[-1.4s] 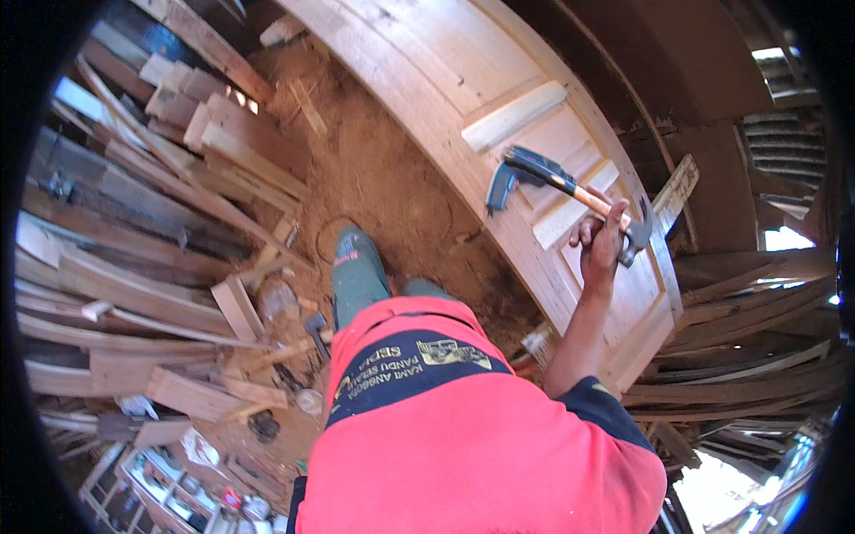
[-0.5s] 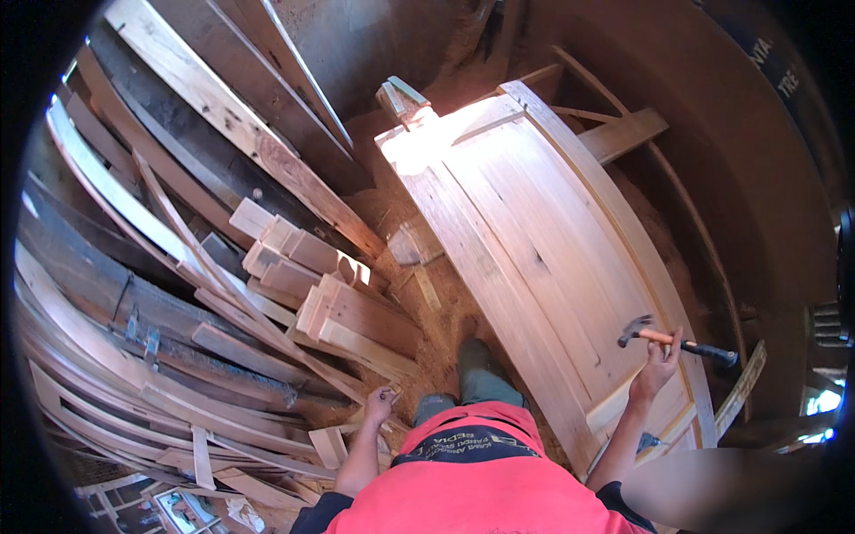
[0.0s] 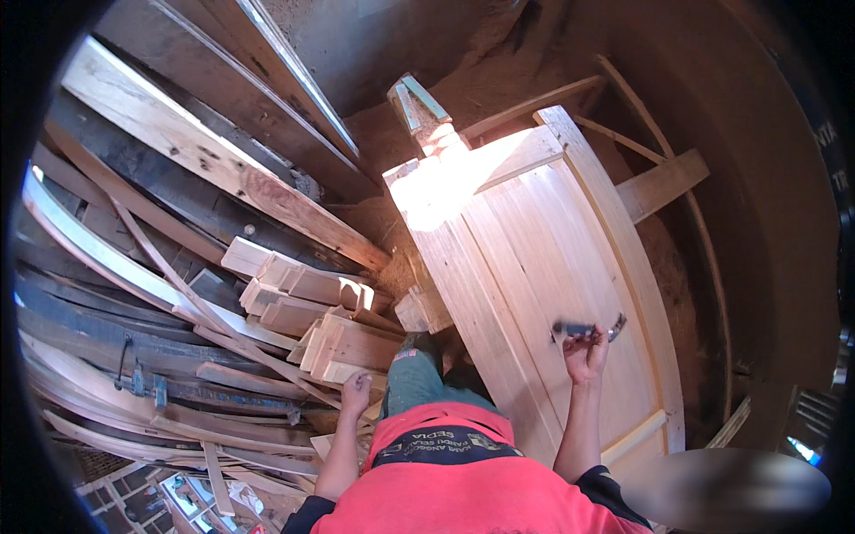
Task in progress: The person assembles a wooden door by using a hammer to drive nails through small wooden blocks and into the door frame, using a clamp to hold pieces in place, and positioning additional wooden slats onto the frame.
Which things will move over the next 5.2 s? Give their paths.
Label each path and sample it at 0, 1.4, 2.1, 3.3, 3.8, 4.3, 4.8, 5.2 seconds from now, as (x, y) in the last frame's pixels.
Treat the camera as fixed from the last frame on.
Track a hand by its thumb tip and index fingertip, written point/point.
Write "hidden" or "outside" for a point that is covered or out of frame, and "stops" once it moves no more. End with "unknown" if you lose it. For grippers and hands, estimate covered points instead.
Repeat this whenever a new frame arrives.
claw hammer with orange and black handle: (588, 331) (493, 315) (493, 456) (495, 495) (500, 485) (502, 476) (504, 467) (451, 478)
left hand: (371, 377)/(368, 373) (446, 253)/(450, 241) (372, 340)/(365, 334) (374, 330)/(376, 314) (337, 383)/(338, 374) (339, 406)/(334, 392) (429, 360)/(423, 353) (548, 369)/(563, 340)
right hand: (597, 326)/(592, 327) (485, 322)/(490, 327) (483, 464)/(490, 463) (488, 505)/(495, 505) (496, 493)/(504, 494) (514, 472)/(524, 473) (495, 472)/(499, 474) (447, 472)/(437, 475)

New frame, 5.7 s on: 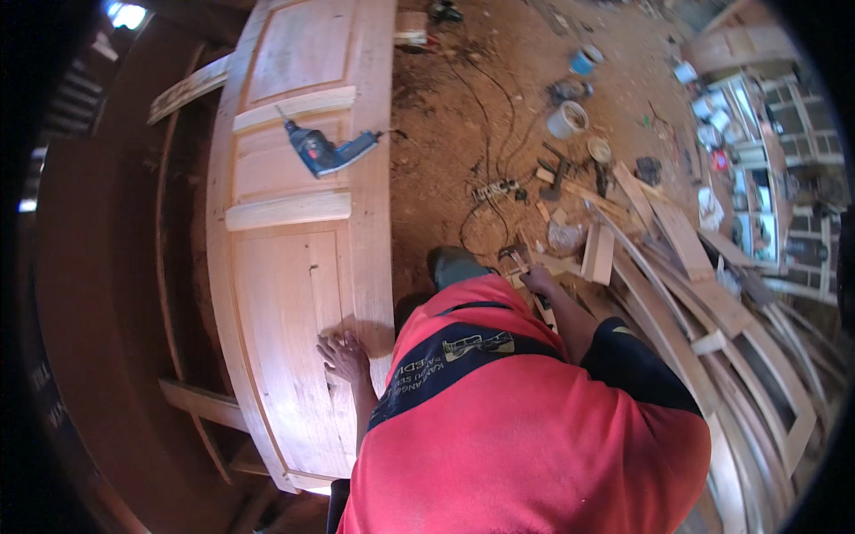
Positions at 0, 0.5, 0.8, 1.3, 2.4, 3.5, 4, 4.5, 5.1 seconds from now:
claw hammer with orange and black handle: (525, 270) (528, 289) (536, 253) (527, 244) (517, 186) outside outside outside outside
chisel with wooden handle: hidden hidden hidden hidden (445, 156) outside outside outside outside
left hand: (347, 332)/(331, 334) (334, 278)/(308, 275) (434, 254)/(432, 248) (477, 197)/(472, 196) (455, 149)/(452, 148) outside outside outside outside
right hand: (520, 276)/(528, 281) (519, 290)/(526, 300) (529, 255)/(530, 266) (528, 258)/(530, 261) (512, 189)/(512, 194) outside outside outside outside

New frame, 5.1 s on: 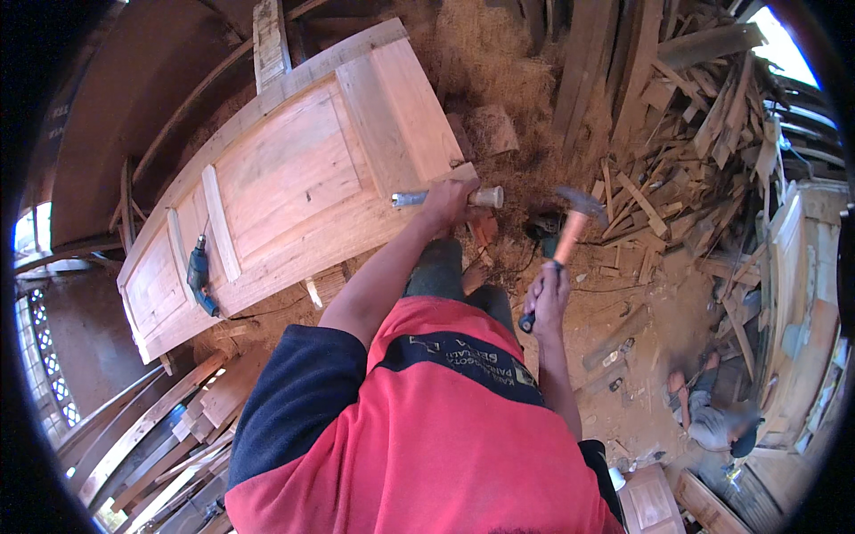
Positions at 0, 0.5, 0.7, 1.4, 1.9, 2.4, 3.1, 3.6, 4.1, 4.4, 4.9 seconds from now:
claw hammer with orange and black handle: (561, 251) (535, 250) (596, 244) (591, 146) (592, 86) (479, 62) (508, 177) (438, 232) (353, 289) (274, 291) (206, 293)
chisel with wooden handle: (449, 198) (433, 199) (447, 193) (431, 45) (431, 46) (410, 44) (363, 228) (298, 330) (262, 378) (240, 388) (175, 359)
left hand: (481, 216)/(476, 193) (472, 210)/(465, 192) (473, 202)/(477, 185) (461, 53)/(462, 37) (460, 53)/(460, 39) (443, 51)/(440, 41) (395, 226)/(390, 212) (316, 323)/(310, 311) (274, 371)/(270, 363) (246, 385)/(244, 376) (182, 360)/(176, 350)
right hand: (546, 266)/(541, 277) (531, 269)/(531, 280) (578, 254)/(573, 267) (572, 160)/(568, 174) (571, 85)/(564, 94) (484, 66)/(485, 77) (500, 192)/(503, 203) (434, 249)/(441, 259) (349, 305)/(358, 306) (278, 305)/(281, 304) (208, 307)/(211, 303)

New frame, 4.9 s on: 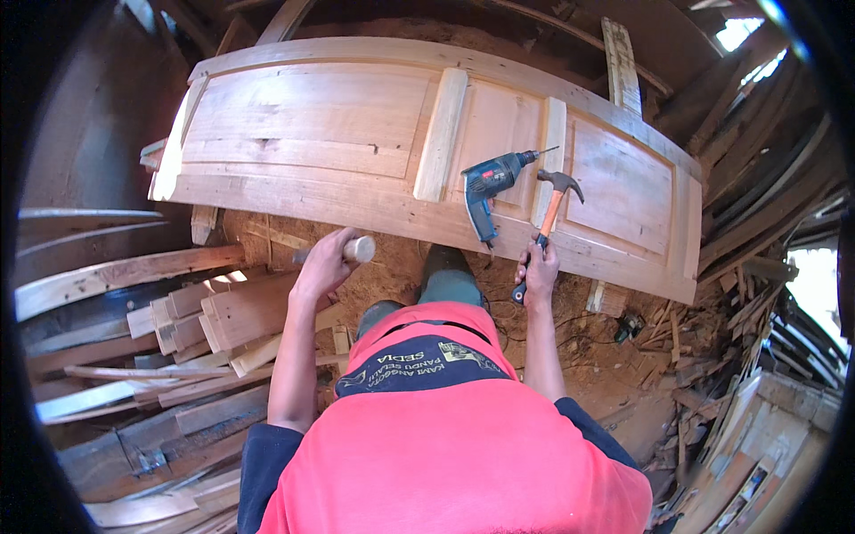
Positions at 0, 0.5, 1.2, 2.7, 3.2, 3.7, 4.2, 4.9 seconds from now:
claw hammer with orange and black handle: (546, 227) (562, 184) (568, 188) (621, 223) (558, 195) (560, 183) (598, 172) (575, 164)
chisel with wooden handle: (334, 252) (411, 75) (489, 109) (444, 153) (508, 106) (497, 90) (498, 90) (463, 104)
blue electric drill: (489, 183) (489, 183) (489, 183) (584, 219) (585, 229) stops
left hand: (354, 263)/(356, 241) (430, 90)/(433, 73) (509, 130)/(512, 121) (455, 178)/(461, 170) (527, 127)/(525, 119) (520, 109)/(521, 100) (523, 110)/(525, 99) (480, 128)/(482, 119)
right hand: (533, 242)/(532, 238) (540, 190)/(542, 188) (543, 190)/(547, 194) (595, 215)/(602, 232) (545, 196)/(539, 205) (546, 184)/(541, 191) (575, 161)/(567, 167) (559, 163)/(554, 171)

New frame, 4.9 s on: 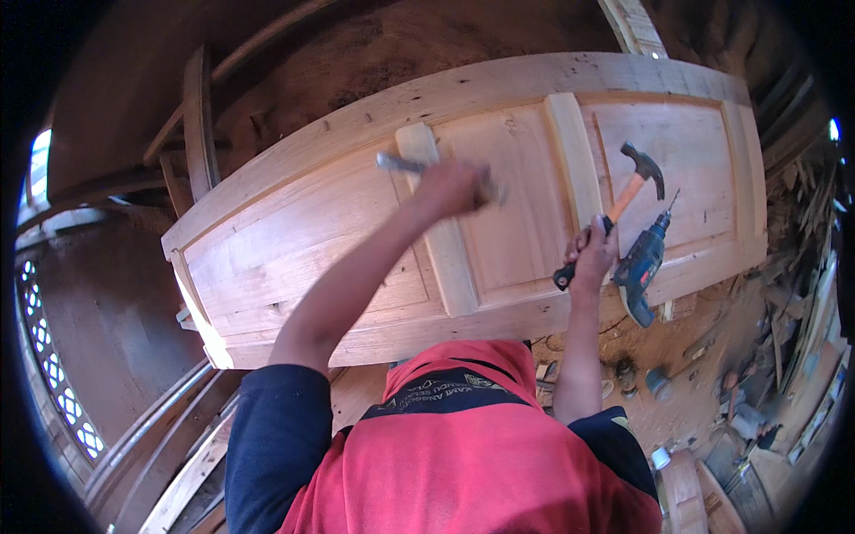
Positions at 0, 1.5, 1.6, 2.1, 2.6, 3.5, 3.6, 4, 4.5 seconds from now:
claw hammer with orange and black handle: (616, 211) (189, 337) (193, 335) (224, 347) (223, 346) (223, 288) (223, 289) (209, 283) (181, 271)
chisel with wooden handle: (441, 176) (226, 337) (226, 337) (224, 337) (224, 337) (188, 247) (184, 248) (187, 244) (187, 241)
left hand: (477, 200)/(474, 183) (234, 332)/(227, 327) (232, 331)/(226, 325) (231, 331)/(225, 326) (231, 331)/(225, 327) (199, 245)/(195, 239) (196, 246)/(193, 239) (200, 243)/(198, 234) (199, 238)/(195, 230)
right hand: (594, 217)/(591, 230) (230, 319)/(240, 320) (234, 316)/(241, 317) (259, 345)/(266, 337) (256, 340)/(264, 337) (268, 286)/(273, 288) (268, 288)/(273, 291) (253, 281)/(258, 282) (217, 262)/(222, 266)

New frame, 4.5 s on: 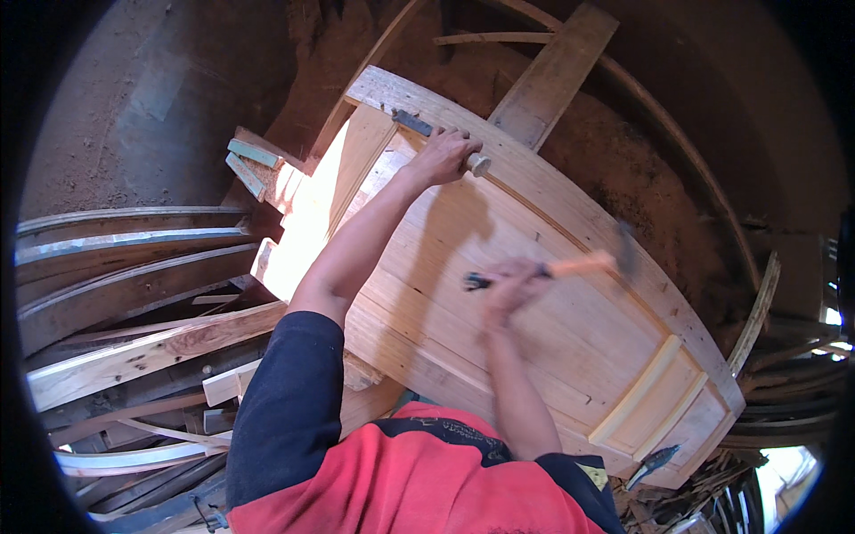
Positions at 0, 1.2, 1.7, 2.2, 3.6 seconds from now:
claw hammer with orange and black handle: (564, 268) (558, 245) (474, 211) (532, 262) (572, 442)
chisel with wooden handle: (441, 140) (423, 133) (423, 129) (425, 166) hidden
left hand: (461, 162)/(474, 152) (443, 150)/(455, 141) (443, 147)/(454, 137) (445, 199)/(445, 194) (550, 464)/(550, 460)
right hand: (517, 255)/(513, 263) (523, 246)/(522, 251) (465, 223)/(465, 230) (501, 273)/(502, 279) (499, 500)/(497, 498)

